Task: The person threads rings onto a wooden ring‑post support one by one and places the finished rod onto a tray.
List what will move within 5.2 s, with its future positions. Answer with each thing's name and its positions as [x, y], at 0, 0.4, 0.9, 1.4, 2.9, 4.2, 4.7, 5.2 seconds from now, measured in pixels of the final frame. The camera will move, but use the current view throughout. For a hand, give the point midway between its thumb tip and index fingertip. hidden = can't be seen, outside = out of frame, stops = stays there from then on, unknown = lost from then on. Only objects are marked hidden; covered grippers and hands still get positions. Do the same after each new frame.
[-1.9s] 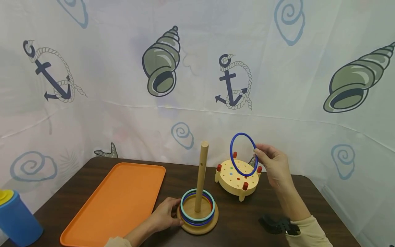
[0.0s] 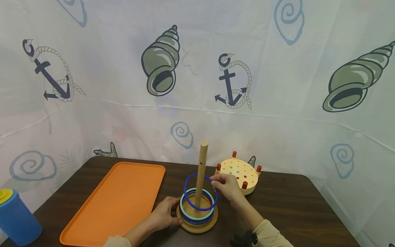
dark blue ring: [201, 192] [199, 198] [198, 201] stops
left hand: [179, 210] [179, 210] [179, 210] [179, 210] [178, 210] [178, 210] [172, 206] [149, 189]
right hand: [206, 181] [203, 185] [202, 187] [201, 188] [202, 190] [203, 186] [194, 185] [192, 185]

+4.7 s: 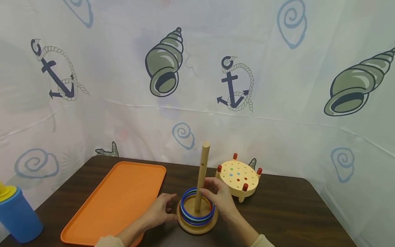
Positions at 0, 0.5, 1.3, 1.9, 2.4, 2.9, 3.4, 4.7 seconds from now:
dark blue ring: [197, 204] [197, 204] [197, 204] [197, 204] [197, 204] [198, 202] [196, 198] [178, 203]
wooden ring post with stacked rings: [199, 201] [199, 201] [199, 201] [199, 201] [198, 200] [200, 199] [198, 196] [179, 201]
orange plastic tray: [118, 202] [118, 202] [118, 202] [118, 202] [123, 204] [128, 206] [150, 210] [173, 216]
left hand: [172, 206] [150, 189] [103, 182] [93, 190] unknown
right hand: [195, 185] [193, 185] [193, 185] [193, 186] [193, 185] [195, 184] [193, 179] [174, 184]

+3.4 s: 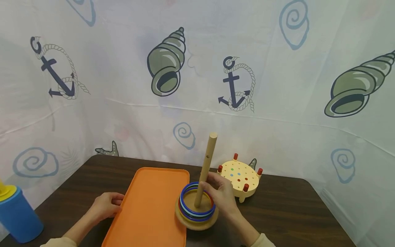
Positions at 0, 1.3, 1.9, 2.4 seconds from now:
dark blue ring: [197, 198] [179, 203] stops
wooden ring post with stacked rings: [199, 196] [181, 201] stops
orange plastic tray: [151, 210] [175, 217] [177, 217] [178, 217]
left hand: [119, 204] [139, 214] [142, 214] [143, 214]
right hand: [195, 179] [175, 184] stops

